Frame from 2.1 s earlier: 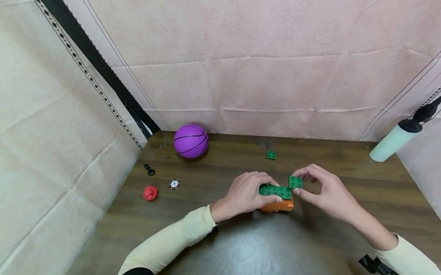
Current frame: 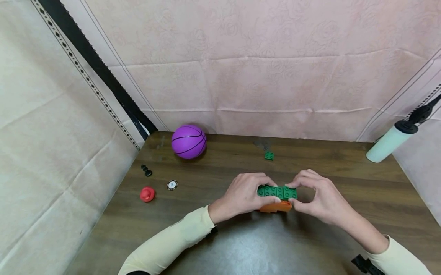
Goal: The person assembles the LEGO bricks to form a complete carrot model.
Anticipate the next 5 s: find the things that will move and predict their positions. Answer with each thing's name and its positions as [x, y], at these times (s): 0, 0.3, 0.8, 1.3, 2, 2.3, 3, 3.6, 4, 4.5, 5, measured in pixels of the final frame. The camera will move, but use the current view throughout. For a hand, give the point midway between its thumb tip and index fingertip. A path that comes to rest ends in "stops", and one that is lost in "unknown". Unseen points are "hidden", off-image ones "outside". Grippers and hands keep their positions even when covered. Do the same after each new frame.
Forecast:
small green square LEGO brick: [269, 156] [269, 156] [269, 156] [269, 156] [269, 156] [269, 156] [269, 156] [269, 156] [270, 156] [269, 157] [258, 162]
left hand: [277, 196] [277, 196] [277, 196] [276, 193] [259, 194] [261, 195] [262, 193] [263, 155] [268, 154] [268, 157] [258, 162]
right hand: [287, 196] [286, 196] [284, 196] [283, 196] [282, 196] [278, 196] stops

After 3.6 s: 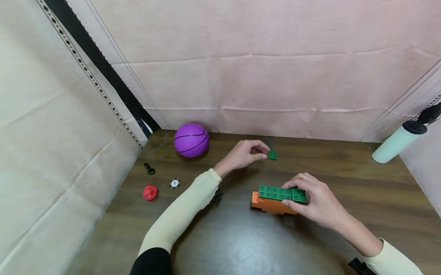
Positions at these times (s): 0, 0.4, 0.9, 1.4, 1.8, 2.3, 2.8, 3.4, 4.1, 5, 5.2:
small green square LEGO brick: [272, 155] [273, 155] [272, 156] [262, 161] [256, 176] [258, 189] [258, 193] [260, 193] stops
left hand: [266, 154] [271, 154] [271, 157] [261, 161] [254, 176] [257, 190] [258, 195] [262, 196] [263, 198] stops
right hand: [281, 197] [282, 197] [282, 197] [281, 197] [274, 194] [271, 196] stops

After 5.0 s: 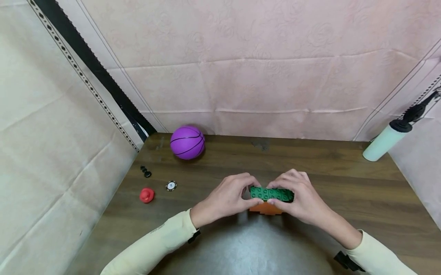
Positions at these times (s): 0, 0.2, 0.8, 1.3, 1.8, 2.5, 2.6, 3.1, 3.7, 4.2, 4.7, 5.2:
orange and green LEGO carrot model: [268, 204] [268, 204] [267, 203] [272, 203] [274, 203] [273, 204] [272, 203] [266, 196] [267, 196] [264, 193] [260, 185] [259, 182]
small green square LEGO brick: [289, 196] [290, 196] [288, 195] [295, 194] [296, 194] [293, 195] [293, 192] [284, 178] [282, 175] [280, 175] [275, 168] [272, 166]
small green square LEGO brick: [256, 192] [257, 192] [256, 192] [257, 191] [257, 193] [255, 193] [255, 190] [250, 176] [251, 176] [249, 172] [246, 166] [246, 165]
left hand: [260, 197] [261, 197] [261, 196] [256, 193] [253, 205] [250, 205] [250, 204] [247, 194] [247, 199] [243, 195] [241, 186] [241, 182]
right hand: [266, 196] [266, 196] [265, 196] [278, 192] [294, 201] [291, 207] [290, 205] [283, 198] [283, 196] [280, 202] [276, 191] [275, 186]

